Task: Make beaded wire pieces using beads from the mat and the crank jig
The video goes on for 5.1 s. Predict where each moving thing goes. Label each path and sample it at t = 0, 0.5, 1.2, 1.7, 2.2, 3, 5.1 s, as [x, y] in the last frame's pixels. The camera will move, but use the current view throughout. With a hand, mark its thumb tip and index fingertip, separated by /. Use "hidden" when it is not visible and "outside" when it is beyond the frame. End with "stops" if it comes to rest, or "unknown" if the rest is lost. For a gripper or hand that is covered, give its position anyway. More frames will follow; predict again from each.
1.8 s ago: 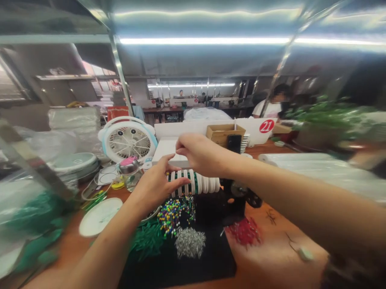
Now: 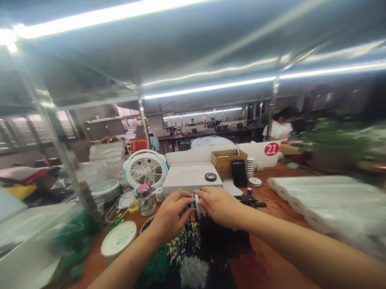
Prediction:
left hand: [190, 208]/[196, 203] [187, 205]/[192, 199] [189, 214]/[196, 214] [192, 231]/[203, 231] [191, 229]/[201, 227] [198, 191]/[197, 192] [199, 190]/[196, 190]
right hand: [200, 202]/[194, 194] [200, 198]/[196, 196] [197, 193]/[200, 202] [204, 201]/[203, 204] [202, 196]/[201, 199] [205, 225]/[202, 226] [188, 269]/[187, 264]

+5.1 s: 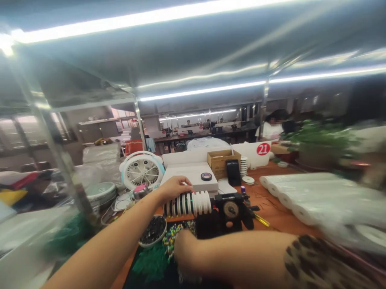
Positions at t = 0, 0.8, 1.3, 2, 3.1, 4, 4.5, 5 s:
left hand: [195, 189]/[192, 189] [195, 191]/[191, 191] [193, 195]/[189, 193] [192, 195]/[189, 194] [186, 190]/[189, 191] [187, 188]/[190, 189] [180, 206]/[190, 193] [177, 217]/[186, 216]
right hand: [185, 267]/[184, 262] [181, 260]/[181, 262] [189, 223]/[188, 223] [192, 190]/[193, 192] [192, 198]/[190, 199] [198, 202]/[186, 203] [198, 201]/[191, 194] [199, 202]/[192, 194]

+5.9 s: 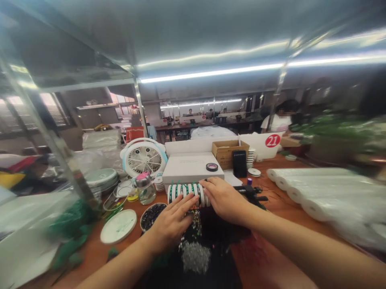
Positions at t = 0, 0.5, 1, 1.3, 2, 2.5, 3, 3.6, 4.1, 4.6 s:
row of white spools on crank jig: [191, 195] [193, 199] [196, 203] [197, 202] [189, 200] [188, 201] [189, 199] stops
left hand: [186, 218]/[192, 220] [193, 204]/[193, 205] [192, 205]/[191, 204] [192, 206]/[192, 203] [189, 202]/[190, 198] [189, 202]/[190, 198] [191, 182]/[194, 178] [192, 187]/[193, 184] [192, 186]/[195, 184] [191, 183]/[195, 179]
right hand: [206, 190]/[200, 185] [205, 190]/[201, 192] [193, 237]/[192, 240] [197, 234]/[193, 237] [195, 186]/[194, 189] [192, 190]/[192, 192] [193, 194]/[193, 199] [191, 190]/[187, 194] [187, 190]/[188, 191] [187, 185]/[190, 187]

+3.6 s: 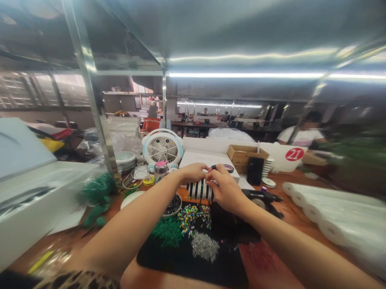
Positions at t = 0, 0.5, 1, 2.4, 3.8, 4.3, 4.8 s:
row of white spools on crank jig: [207, 189] [208, 189] [210, 189] [210, 186] [219, 191] [218, 191] [216, 188]
left hand: [210, 179]/[211, 177] [210, 178]/[212, 177] [210, 175]/[213, 172] [209, 210]/[220, 213] [215, 182]/[217, 183] stops
right hand: [211, 181]/[207, 183] [207, 180]/[208, 181] [208, 176]/[211, 178] [226, 197]/[223, 178] [211, 219]/[206, 221] [202, 219]/[199, 221] [217, 197]/[213, 199]

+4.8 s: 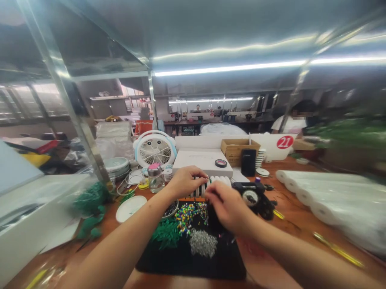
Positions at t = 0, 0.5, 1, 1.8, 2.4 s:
left hand: [206, 180]/[209, 180] [207, 180]/[210, 179] [201, 173]/[204, 170] [200, 172]/[204, 170] [199, 169]/[203, 170]
right hand: [209, 196]/[205, 198] [209, 175]/[208, 180] [207, 179]/[207, 182] [207, 181]/[206, 185] [201, 179]/[204, 179]

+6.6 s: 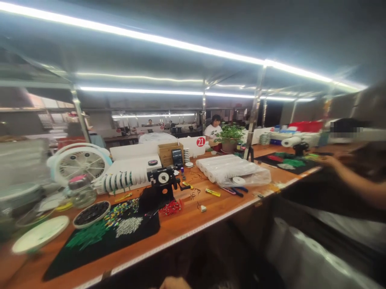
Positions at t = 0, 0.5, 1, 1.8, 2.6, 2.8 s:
small green-headed tool: [33, 251] [33, 251] [33, 251] [33, 251] [23, 271] outside

